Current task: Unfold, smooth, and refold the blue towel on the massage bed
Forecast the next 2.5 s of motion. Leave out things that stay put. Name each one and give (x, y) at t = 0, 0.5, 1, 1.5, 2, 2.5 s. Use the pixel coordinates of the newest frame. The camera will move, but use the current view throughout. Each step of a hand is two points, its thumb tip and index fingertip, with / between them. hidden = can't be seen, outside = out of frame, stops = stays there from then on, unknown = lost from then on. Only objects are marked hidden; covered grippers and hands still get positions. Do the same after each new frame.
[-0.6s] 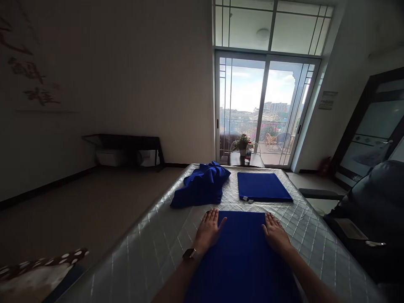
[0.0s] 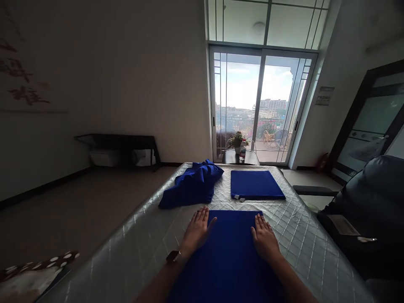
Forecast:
left hand: (216, 220)/(212, 209) (253, 233)/(249, 220) (209, 229)/(203, 217) (210, 229)/(203, 217) (210, 229)/(204, 216) (250, 241)/(245, 224)
right hand: (253, 228)/(256, 217) (255, 230)/(255, 218) (254, 228)/(256, 217) (253, 228)/(256, 217) (254, 238)/(257, 224) (256, 239)/(257, 224)

